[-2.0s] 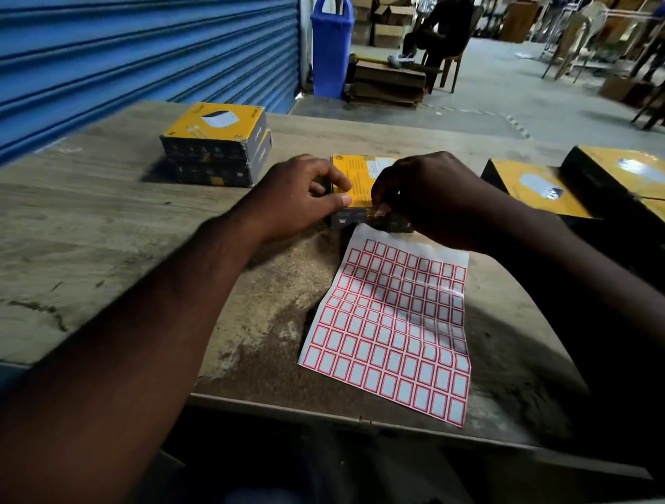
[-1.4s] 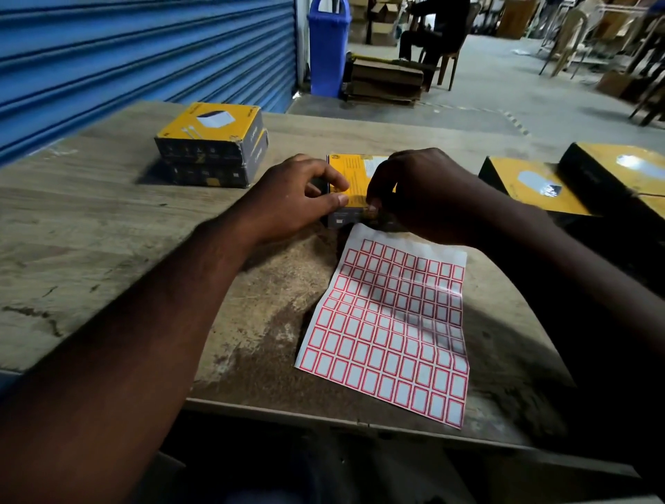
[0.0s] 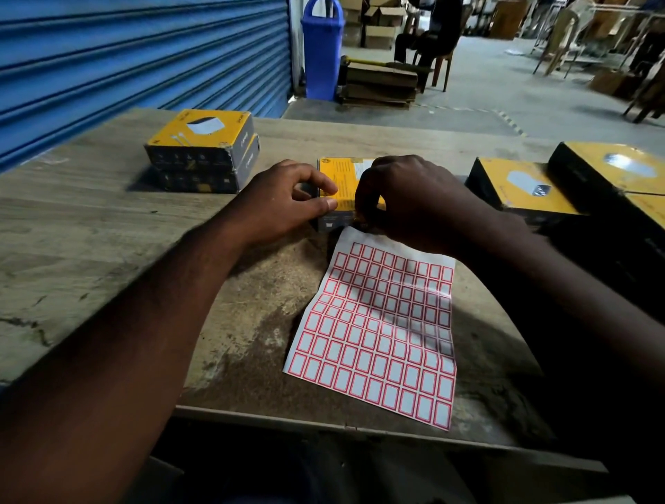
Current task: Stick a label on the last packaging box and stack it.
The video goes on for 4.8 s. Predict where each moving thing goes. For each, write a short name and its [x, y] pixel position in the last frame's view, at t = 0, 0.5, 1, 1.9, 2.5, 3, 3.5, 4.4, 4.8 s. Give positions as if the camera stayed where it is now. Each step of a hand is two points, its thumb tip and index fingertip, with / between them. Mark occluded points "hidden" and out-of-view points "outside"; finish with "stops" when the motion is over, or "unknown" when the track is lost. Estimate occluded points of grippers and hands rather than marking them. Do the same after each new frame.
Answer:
left hand: [334, 201]/[336, 188] [335, 201]/[339, 187] [334, 203]/[336, 189] [367, 219]/[341, 189] [365, 210]/[345, 186] [376, 206]/[364, 190] [341, 198]/[356, 181] [379, 201]/[359, 184] [341, 200]/[353, 180]
right hand: [361, 213]/[357, 203] [365, 205]/[354, 178] [370, 217]/[365, 191] [383, 220]/[382, 186] [364, 219]/[381, 187] [370, 220]/[384, 185] [353, 199]/[380, 180] [380, 187]/[396, 178] [358, 202]/[387, 177]

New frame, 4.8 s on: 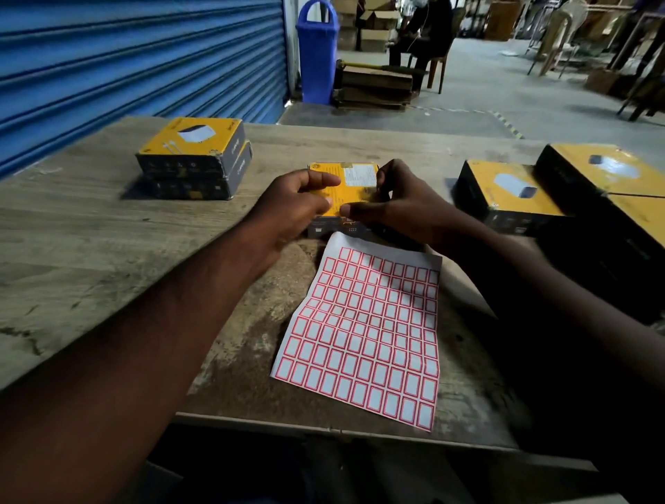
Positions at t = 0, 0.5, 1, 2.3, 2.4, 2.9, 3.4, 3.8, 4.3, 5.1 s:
yellow and black packaging box: [347, 195] [348, 195] [344, 196] [352, 183] [355, 176] [345, 181] [342, 170] [350, 181] [348, 195] [347, 192]
sheet of red-bordered labels: [364, 326] [364, 326] [364, 326] [364, 326] [364, 326] [364, 326] [364, 326] [364, 326] [364, 326] [360, 311]
left hand: [329, 204]/[341, 185] [364, 205]/[347, 186] [323, 204]/[339, 187] [321, 184]/[330, 182] [324, 183]/[335, 183] [305, 152]/[317, 164] [317, 163]/[299, 151] [322, 161]/[312, 173] [327, 195]/[311, 208] [325, 234]/[321, 249]
right hand: [345, 205]/[373, 181] [366, 190]/[382, 180] [344, 218]/[375, 185] [346, 214]/[379, 162] [339, 210]/[380, 150] [367, 199]/[390, 149] [401, 172]/[406, 154] [393, 188]/[392, 166] [385, 188]/[383, 185] [341, 258]/[333, 231]

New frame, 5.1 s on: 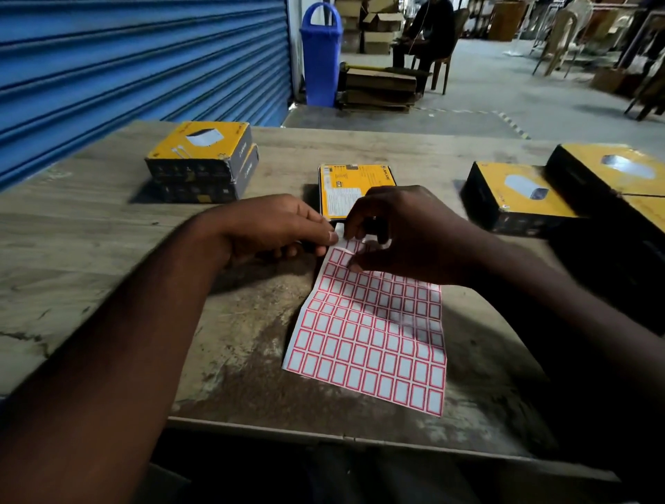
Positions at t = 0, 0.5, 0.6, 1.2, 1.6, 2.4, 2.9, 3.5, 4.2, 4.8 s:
sheet of red-bordered labels: [373, 315] [368, 306] [368, 304] [375, 305] [371, 306] [372, 291] [367, 292] [369, 294] [386, 299] [390, 303]
left hand: [335, 237]/[331, 253] [339, 229]/[340, 238] [341, 227]/[339, 241] [344, 235]/[327, 252] [350, 221]/[340, 244] [352, 205]/[354, 226] [349, 212]/[346, 227] [348, 213]/[346, 232] [344, 214]/[343, 231] [343, 216]/[337, 234]
right hand: [351, 261]/[343, 234] [352, 254]/[354, 227] [352, 253]/[354, 226] [349, 249]/[352, 230] [351, 248]/[355, 226] [352, 231]/[358, 213] [351, 232]/[360, 218] [352, 236]/[364, 216] [362, 226]/[354, 221] [369, 231]/[354, 212]

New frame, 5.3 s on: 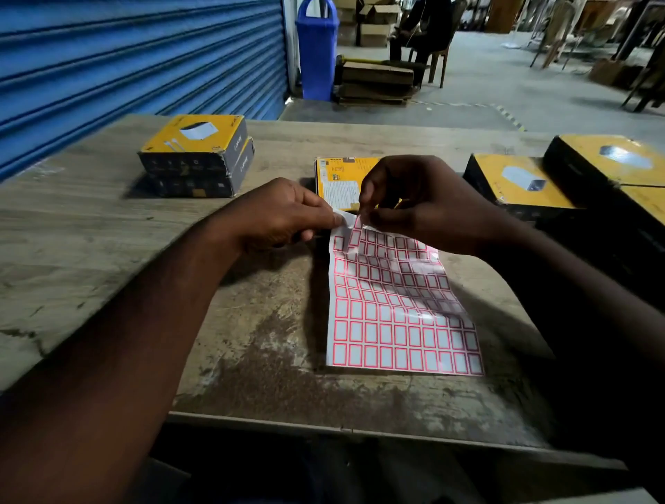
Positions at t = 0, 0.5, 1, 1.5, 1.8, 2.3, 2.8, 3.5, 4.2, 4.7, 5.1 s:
sheet of red-bordered labels: [395, 296] [401, 298] [379, 314] [379, 299] [401, 304] [406, 311] stops
small red-bordered label: [357, 223] [354, 231] [359, 210] [371, 206] [369, 211] [365, 212] stops
left hand: [342, 217]/[336, 232] [349, 238]/[345, 249] [350, 255]/[349, 255] [345, 232]/[335, 252] [350, 246]/[313, 269] [337, 221]/[341, 193] [337, 215]/[341, 189] [336, 219]/[340, 190] [335, 220]/[339, 191] [370, 210]/[345, 191] [365, 216]/[349, 191]
right hand: [367, 218]/[365, 207] [355, 237]/[354, 218] [363, 216]/[369, 204] [374, 208]/[375, 190] [373, 211]/[370, 191] [370, 213]/[357, 181] [369, 213]/[352, 172] [364, 218]/[361, 168] [359, 218]/[373, 182] [382, 222]/[382, 185] [380, 221]/[382, 184]

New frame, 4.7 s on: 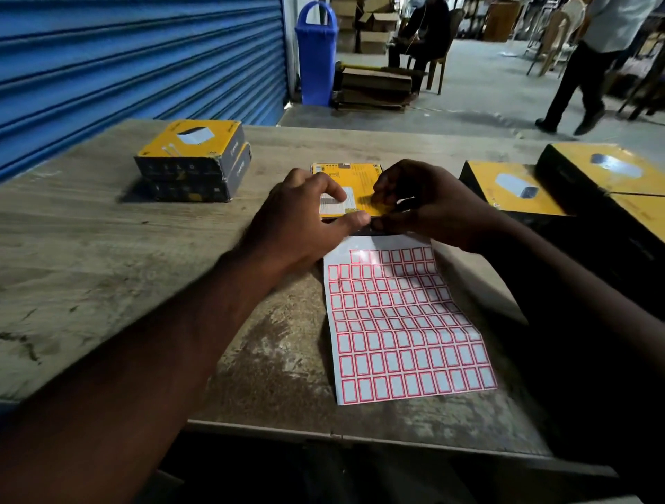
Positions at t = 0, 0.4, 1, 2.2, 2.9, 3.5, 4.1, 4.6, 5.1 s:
yellow and black packaging box: [350, 196] [352, 196] [351, 196] [350, 197] [354, 198] [353, 199] [351, 199] [350, 194] [332, 146]
small red-bordered label: [359, 216] [359, 217] [359, 217] [359, 217] [359, 217] [359, 217] [359, 217] [355, 210] [338, 108]
left hand: [365, 217]/[341, 197] [360, 222]/[345, 197] [354, 221]/[343, 196] [340, 231]/[342, 192] [361, 202]/[334, 192] [362, 216]/[337, 193] [335, 232]/[340, 190] [327, 236]/[328, 178] [291, 156]/[279, 109]
right hand: [377, 228]/[377, 192] [375, 227]/[377, 191] [364, 222]/[372, 192] [356, 207]/[371, 191] [375, 204]/[389, 185] [368, 200]/[385, 185] [356, 225]/[375, 188] [360, 220]/[379, 180] [349, 170]/[372, 124]

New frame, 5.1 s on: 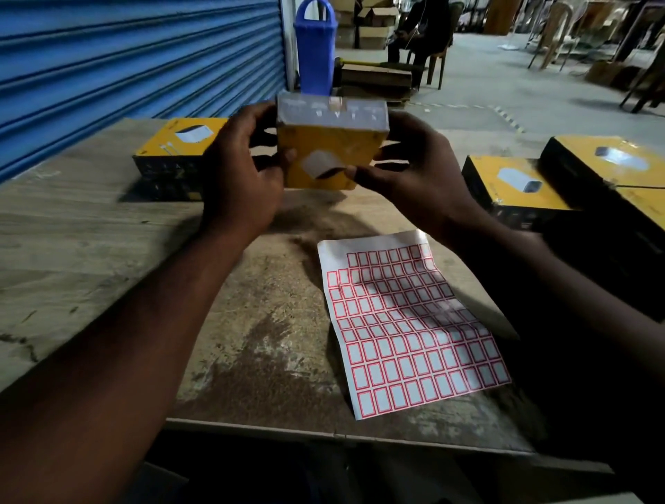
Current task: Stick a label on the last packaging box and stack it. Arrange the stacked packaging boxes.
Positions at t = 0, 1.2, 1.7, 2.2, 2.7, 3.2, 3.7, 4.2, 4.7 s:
yellow and black packaging box: [330, 141] [466, 158] [511, 163] [513, 166] [526, 167] stops
yellow and black packaging box: [185, 147] [185, 147] [185, 147] [185, 147] [189, 144] [204, 146] [280, 139] [341, 162] [345, 194]
left hand: [290, 153]/[276, 104] [449, 149]/[446, 158] [510, 165]/[503, 165] [451, 172]/[462, 149] [203, 167]/[203, 136] [190, 188]/[147, 138] [238, 161]/[190, 92] [327, 147]/[297, 105] [317, 181]/[312, 167]

